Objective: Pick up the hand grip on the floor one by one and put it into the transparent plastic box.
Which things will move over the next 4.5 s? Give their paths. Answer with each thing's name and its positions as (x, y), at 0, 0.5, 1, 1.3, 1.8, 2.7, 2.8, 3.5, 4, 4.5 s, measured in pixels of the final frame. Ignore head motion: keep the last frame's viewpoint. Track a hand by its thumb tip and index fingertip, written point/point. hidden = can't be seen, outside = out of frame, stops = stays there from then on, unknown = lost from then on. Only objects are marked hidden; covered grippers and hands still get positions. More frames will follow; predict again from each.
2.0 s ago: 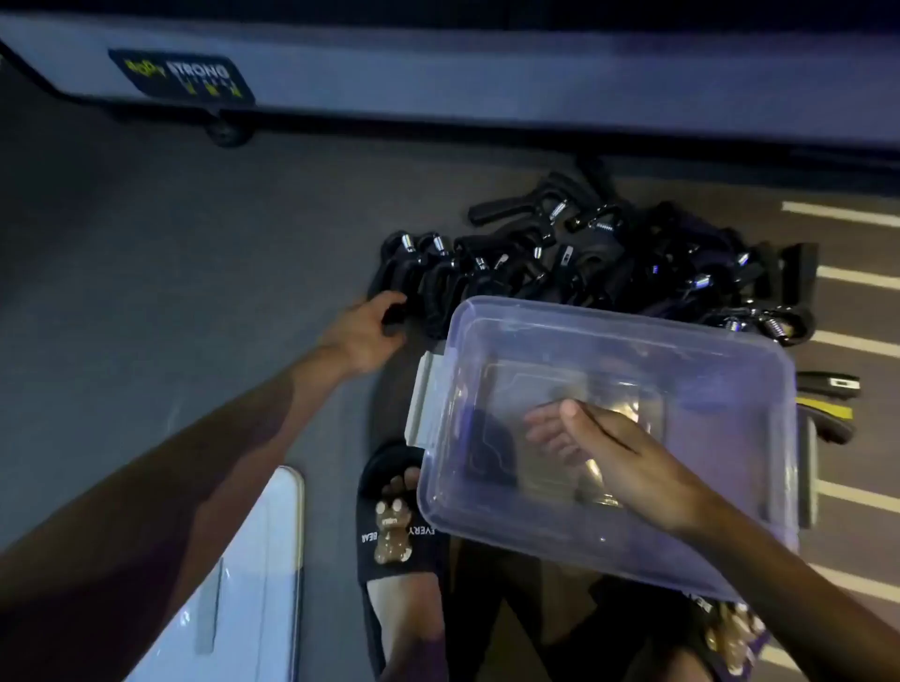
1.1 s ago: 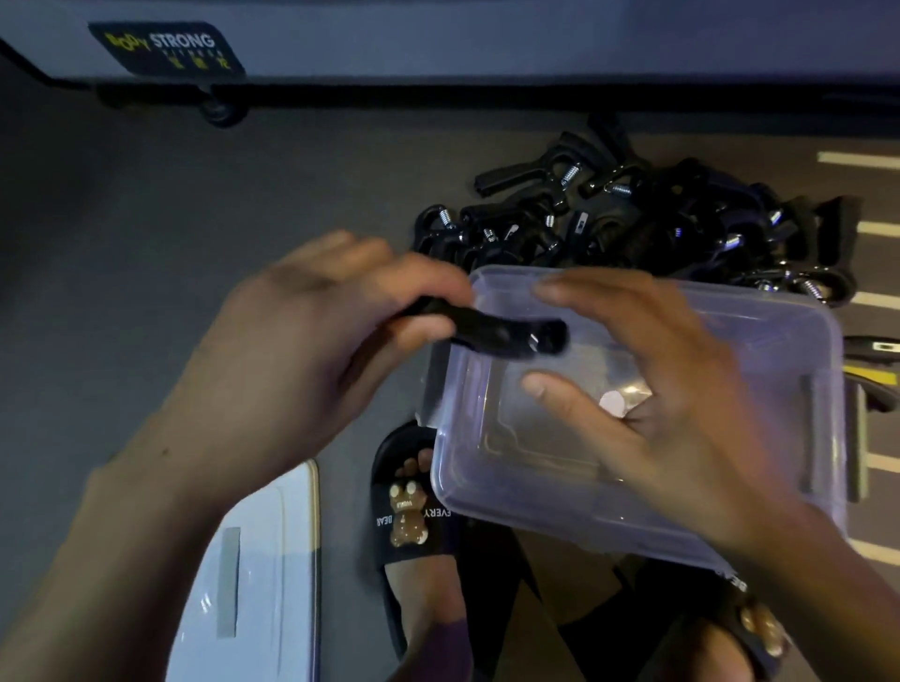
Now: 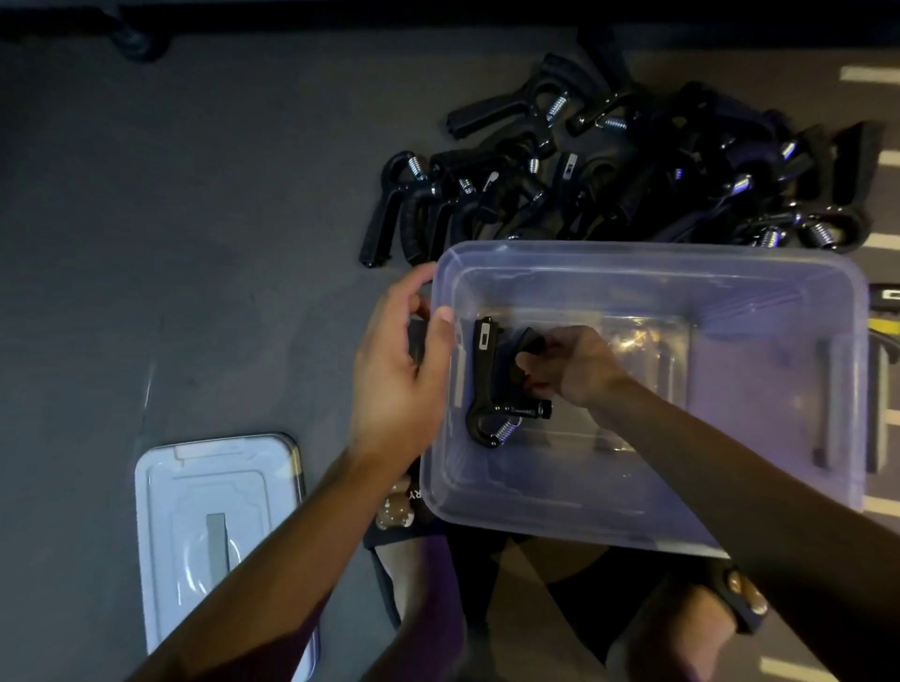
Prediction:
black hand grip: (401, 208) (401, 208) (394, 211) (332, 199) (511, 429) (506, 387) stops
black hand grip: hidden hidden hidden hidden hidden (482, 190) (482, 190) (480, 183) (494, 187) (527, 247)
left hand: (439, 308)/(433, 266) (372, 277)/(383, 259) (377, 269)/(385, 249) (292, 239)/(290, 218) (437, 328)/(479, 298) (443, 301)/(439, 245) (443, 301)/(439, 245) (420, 223)/(433, 194) (456, 186)/(477, 175) (429, 210)/(444, 191)
right hand: (522, 367)/(530, 359) (517, 365)/(540, 341) (526, 347)/(542, 339) (523, 320)/(516, 307) (548, 354)/(560, 345) (535, 361)/(531, 366) (535, 362)/(531, 366) (551, 341)/(561, 355) (555, 323)/(551, 330) (598, 285)/(622, 219)

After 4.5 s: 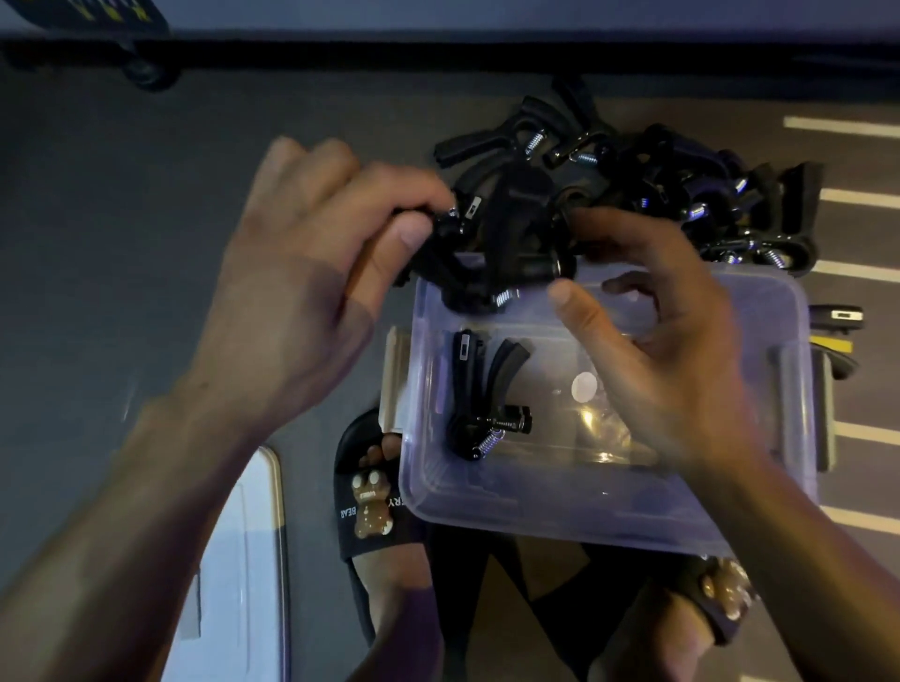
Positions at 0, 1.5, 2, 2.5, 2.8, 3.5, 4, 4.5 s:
black hand grip: (495, 242) (485, 394) (485, 394) (485, 394) (485, 394) hidden hidden hidden
black hand grip: hidden (429, 222) (430, 231) (368, 218) (405, 219) (494, 394) (482, 393) (487, 410)
left hand: (408, 207)/(423, 195) (409, 284)/(427, 248) (403, 287)/(412, 267) (319, 206)/(320, 205) (283, 200)/(314, 172) (442, 287)/(448, 242) (432, 276)/(453, 246) (468, 262)/(462, 262)
right hand: (560, 282)/(581, 225) (509, 370)/(513, 384) (523, 338)/(528, 360) (533, 329)/(525, 335) (555, 275)/(551, 249) (517, 368)/(516, 381) (502, 369)/(519, 384) (533, 345)/(537, 368)

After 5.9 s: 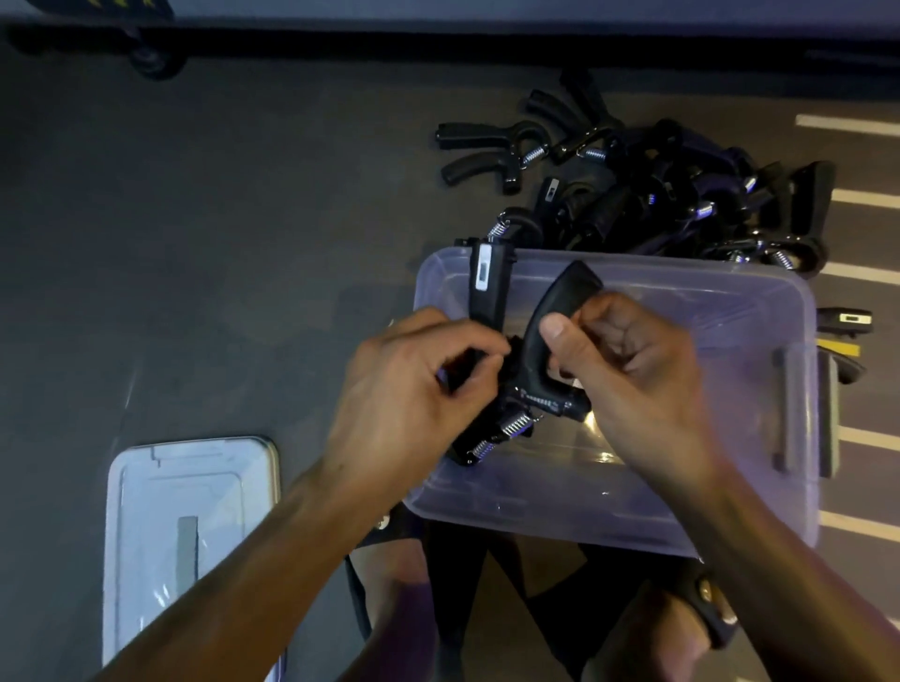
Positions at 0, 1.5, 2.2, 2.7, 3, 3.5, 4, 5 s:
black hand grip: (523, 345) (475, 402) (475, 402) (475, 402) hidden hidden hidden hidden
black hand grip: (517, 232) (514, 228) (526, 268) (548, 399) (488, 407) (477, 402) (486, 402) (486, 402)
black hand grip: hidden hidden hidden hidden hidden (597, 224) (590, 213) (616, 130)
left hand: (493, 357)/(507, 345) (516, 226)/(518, 206) (417, 269)/(429, 306) (429, 412)/(432, 421) (424, 340)/(411, 286) (432, 337)/(422, 283) (454, 299)/(448, 243) (453, 296)/(446, 243)
right hand: (545, 317)/(553, 332) (535, 345)/(549, 380) (577, 341)/(543, 324) (576, 379)/(575, 416) (499, 385)/(509, 395) (482, 388)/(515, 393) (585, 209)/(581, 198) (718, 91)/(703, 74)

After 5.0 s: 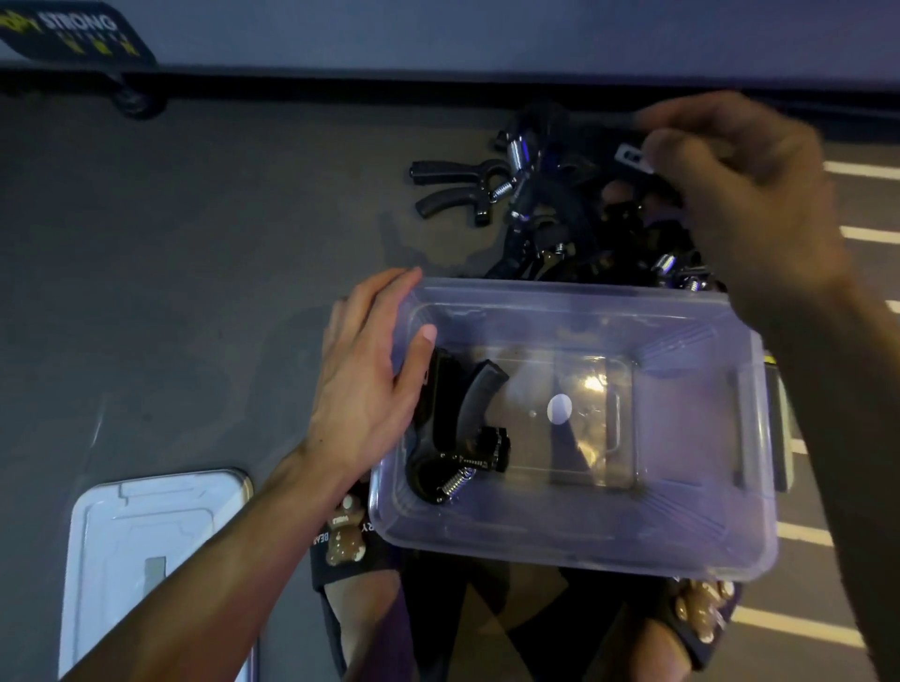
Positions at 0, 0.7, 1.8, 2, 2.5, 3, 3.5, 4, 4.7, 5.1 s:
black hand grip: (565, 172) (459, 375) (454, 426) (452, 428) (454, 439) stops
black hand grip: hidden (554, 254) (554, 254) (554, 254) (540, 239) (558, 239) (556, 233) (522, 386) (589, 410) (554, 426)
left hand: (423, 324)/(415, 274) (437, 387)/(445, 361) (407, 349)/(393, 292) (439, 365)/(390, 284) (455, 324)/(429, 247) (450, 321)/(429, 249) (430, 280)/(409, 214) (492, 397)/(494, 378) (458, 363)/(459, 313) (445, 360)/(442, 295)
right hand: (650, 139)/(637, 124) (544, 312)/(510, 310) (475, 382)/(495, 375) (484, 382)/(495, 373) (530, 257)/(518, 225) (558, 236)/(555, 206) (638, 195)/(625, 135) (590, 351)/(576, 289) (619, 346)/(611, 331) (570, 372)/(564, 367)

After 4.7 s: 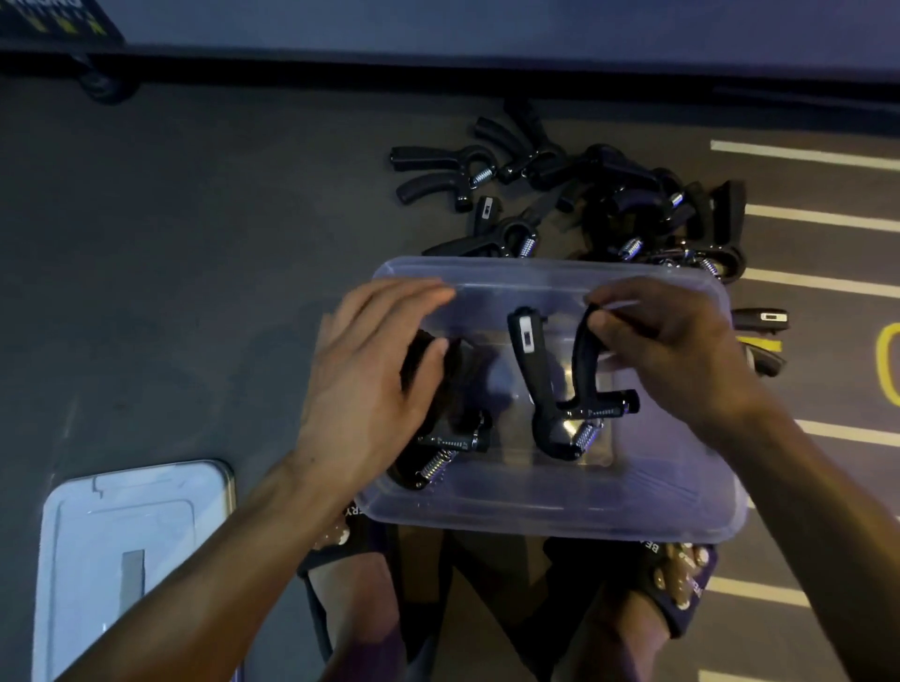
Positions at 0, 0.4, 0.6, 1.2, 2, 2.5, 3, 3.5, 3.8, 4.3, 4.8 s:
black hand grip: (568, 384) (536, 407) (524, 405) (520, 408) (520, 408) (520, 408) (520, 408) (520, 408) (520, 408) (520, 408) hidden
black hand grip: hidden hidden hidden (636, 221) (637, 217) (605, 168) (521, 321) (523, 405) (571, 390) (525, 401) (523, 403)
left hand: (438, 337)/(438, 288) (425, 336)/(421, 273) (426, 336)/(423, 274) (424, 337)/(424, 279) (426, 332)/(426, 281) (432, 336)/(421, 281) (509, 339)/(487, 308) (515, 321)/(513, 338) (420, 298)/(415, 256) (416, 325)/(408, 277) (418, 324)/(411, 279)
right hand: (596, 320)/(588, 306) (551, 353)/(545, 349) (532, 365)/(526, 349) (565, 317)/(550, 325) (624, 232)/(624, 231) (684, 142)/(701, 104) (585, 294)/(577, 319) (502, 389)/(511, 369) (581, 351)/(581, 367) (534, 379)/(541, 380) (533, 420)/(540, 407)

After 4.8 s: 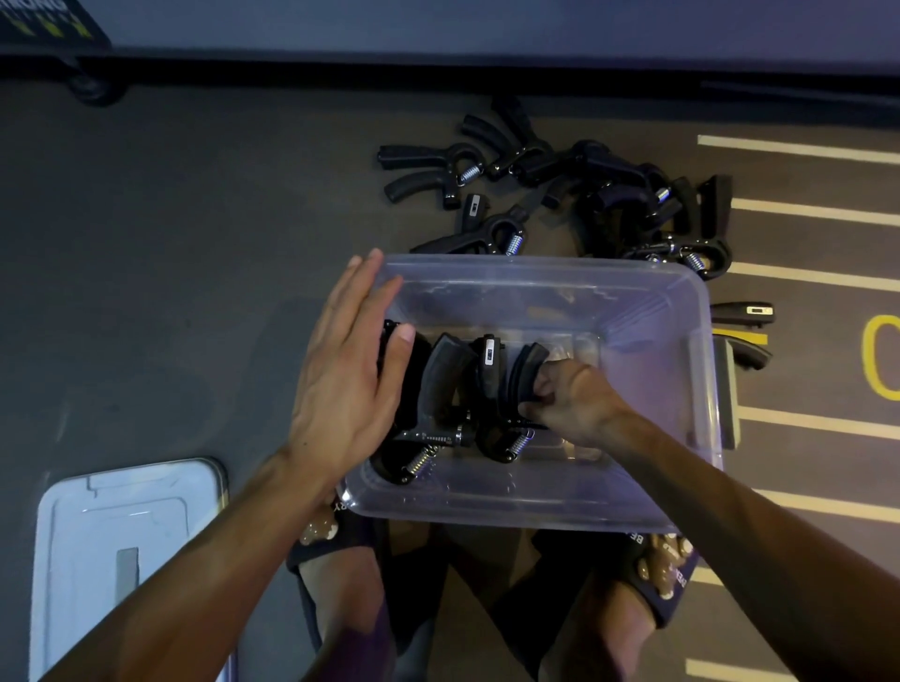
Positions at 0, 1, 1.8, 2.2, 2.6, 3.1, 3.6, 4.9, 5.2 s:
black hand grip: (741, 330) (741, 330) (741, 330) (721, 328) (731, 318) (753, 346) (607, 326) (512, 396) (512, 396)
right hand: (521, 415)/(527, 402) (516, 411)/(517, 402) (726, 215)/(704, 218) (704, 329)/(719, 332) (735, 322)/(729, 331) (757, 344)/(794, 336) (618, 342)/(660, 251) (547, 250)/(534, 249) (482, 239)/(466, 232)

